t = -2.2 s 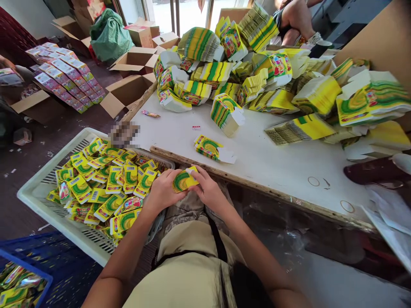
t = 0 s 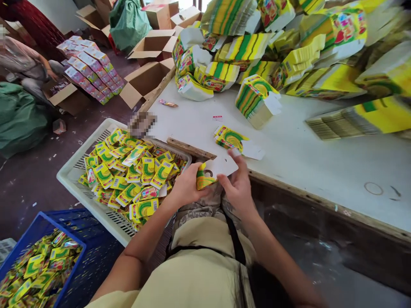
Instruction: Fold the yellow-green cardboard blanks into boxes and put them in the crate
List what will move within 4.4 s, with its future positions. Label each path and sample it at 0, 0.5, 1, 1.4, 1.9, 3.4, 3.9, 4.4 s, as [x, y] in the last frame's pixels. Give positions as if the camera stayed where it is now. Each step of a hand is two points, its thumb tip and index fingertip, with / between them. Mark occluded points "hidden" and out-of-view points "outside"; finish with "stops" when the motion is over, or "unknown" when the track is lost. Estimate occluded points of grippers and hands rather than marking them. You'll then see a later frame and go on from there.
yellow-green cardboard box: [211, 173] [209, 178] [204, 176] [208, 173] [205, 177] [225, 174] [129, 160] hidden
left hand: [211, 190]/[205, 166] [206, 192]/[210, 172] [202, 186]/[199, 170] [207, 183]/[204, 166] [204, 187]/[204, 168] [218, 176]/[209, 165] [127, 160]/[118, 157] [135, 159]/[117, 149]
right hand: [215, 175]/[223, 155] [203, 188]/[204, 165] [210, 182]/[205, 174] [212, 182]/[209, 176] [216, 183]/[209, 179] [226, 184]/[233, 165] [237, 146]/[238, 138] [238, 147]/[250, 135]

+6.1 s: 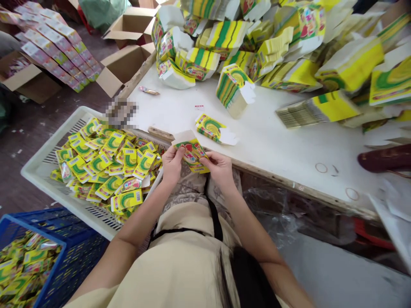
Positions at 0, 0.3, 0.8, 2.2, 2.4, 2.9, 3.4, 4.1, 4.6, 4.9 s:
yellow-green cardboard box: [191, 151] [193, 159] [201, 169] [179, 164] [181, 164] [122, 148] [106, 154] stops
yellow-green cardboard box: [214, 130] [214, 130] [214, 130] [214, 130] [214, 130] [210, 125] [212, 123] [159, 168] [153, 166] [158, 165]
left hand: [184, 146]/[186, 144] [195, 177]/[190, 139] [201, 180]/[200, 158] [182, 172]/[176, 155] [183, 172]/[178, 156] [136, 156]/[116, 143] [166, 165]/[163, 153] [150, 164]/[164, 154] [150, 161]/[160, 162] [147, 163]/[165, 156]
right hand: [201, 158]/[200, 156] [204, 165]/[196, 166] [198, 162]/[190, 152] [185, 169]/[180, 149] [187, 168]/[181, 151] [211, 136]/[215, 125] [217, 136]/[219, 124] [170, 181]/[174, 165] [164, 188]/[160, 172] [162, 184]/[164, 165]

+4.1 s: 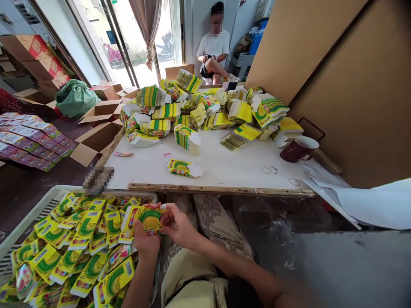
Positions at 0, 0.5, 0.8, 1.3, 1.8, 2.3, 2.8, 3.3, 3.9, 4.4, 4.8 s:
yellow-green cardboard box: [144, 220] [140, 222] [144, 219] [154, 219] [154, 220] [155, 217] [166, 230] [172, 229] [168, 228] [164, 224] [164, 226]
left hand: [136, 219]/[148, 206] [136, 218]/[146, 215] [133, 221]/[149, 207] [150, 219]/[152, 210] [151, 221]/[151, 220] [151, 222]/[150, 210] [178, 247]/[170, 218] [175, 244]/[168, 220] [172, 240]/[166, 223] [168, 237]/[160, 220] [166, 237]/[159, 219]
right hand: [159, 232]/[159, 213] [156, 243]/[148, 226] [153, 239]/[150, 217] [161, 235]/[156, 218] [164, 227]/[159, 224] [171, 216]/[166, 215] [173, 232]/[163, 236] [166, 224]/[167, 218] [171, 231]/[162, 219] [172, 226]/[168, 222] [170, 231]/[168, 225]

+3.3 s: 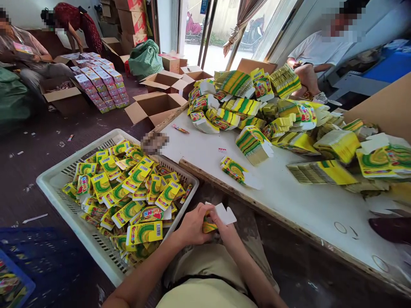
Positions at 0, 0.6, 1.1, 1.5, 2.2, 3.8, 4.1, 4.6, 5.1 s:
yellow-green cardboard box: [215, 220] [208, 217] [208, 211] [206, 212] [205, 200] [154, 188] [170, 164] stops
yellow-green cardboard box: [238, 172] [238, 172] [238, 172] [238, 172] [238, 172] [238, 163] [225, 167] [171, 198] [191, 198]
left hand: [210, 234]/[213, 210] [206, 229]/[208, 210] [207, 225]/[204, 204] [205, 223]/[203, 203] [198, 203]/[191, 186] [135, 180]/[126, 173] [172, 192]/[160, 176] [167, 189]/[176, 191] [188, 193]/[187, 192]
right hand: [210, 212]/[205, 205] [209, 220]/[204, 204] [216, 217]/[210, 211] [211, 220]/[208, 213] [209, 211]/[207, 203] [241, 177]/[251, 167] [223, 187]/[233, 175] [175, 229]/[179, 205] [202, 203]/[199, 202]

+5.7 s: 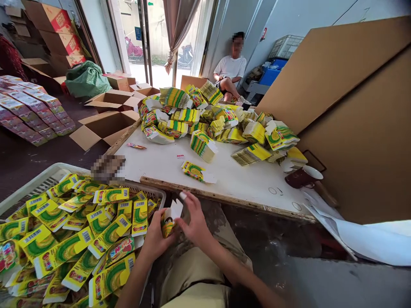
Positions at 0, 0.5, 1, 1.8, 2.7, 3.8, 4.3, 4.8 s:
yellow-green cardboard box: [170, 219] [175, 223] [170, 218] [167, 217] [100, 222] stops
yellow-green cardboard box: [196, 172] [196, 172] [196, 172] [196, 172] [195, 171] [146, 222] [145, 225] [157, 215]
left hand: [175, 230]/[170, 211] [177, 234]/[175, 218] [172, 225]/[166, 211] [169, 224]/[161, 209] [166, 220]/[162, 209] unknown
right hand: [175, 219]/[178, 200] [167, 220]/[166, 207] [177, 220]/[170, 205] [169, 226]/[168, 199] [197, 184]/[200, 171] [152, 239]/[162, 220] [150, 249]/[153, 215] [155, 236]/[157, 215]

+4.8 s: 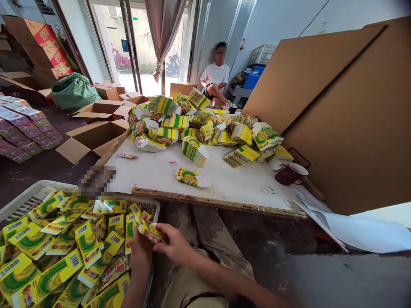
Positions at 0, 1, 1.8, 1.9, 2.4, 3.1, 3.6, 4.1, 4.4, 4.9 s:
yellow-green cardboard box: [149, 230] [175, 222] [172, 234] [171, 234] [167, 230] [169, 234] [163, 231] [163, 228] [165, 227] [162, 230]
left hand: [134, 232]/[147, 219] [140, 236]/[150, 216] [173, 246]/[166, 224] [173, 246]/[167, 224] [166, 239]/[159, 222] [170, 240]/[164, 223] [167, 236]/[160, 223] [166, 235]/[155, 218] [167, 235]/[151, 218] [159, 229]/[154, 224]
right hand: [150, 252]/[150, 228] [179, 221]/[174, 224] [166, 225]/[163, 225] [168, 224]/[163, 224] [174, 231]/[164, 220] [175, 241]/[170, 236] [168, 237]/[163, 219] [168, 235]/[164, 228] [173, 235]/[172, 227] [170, 238]/[170, 230]

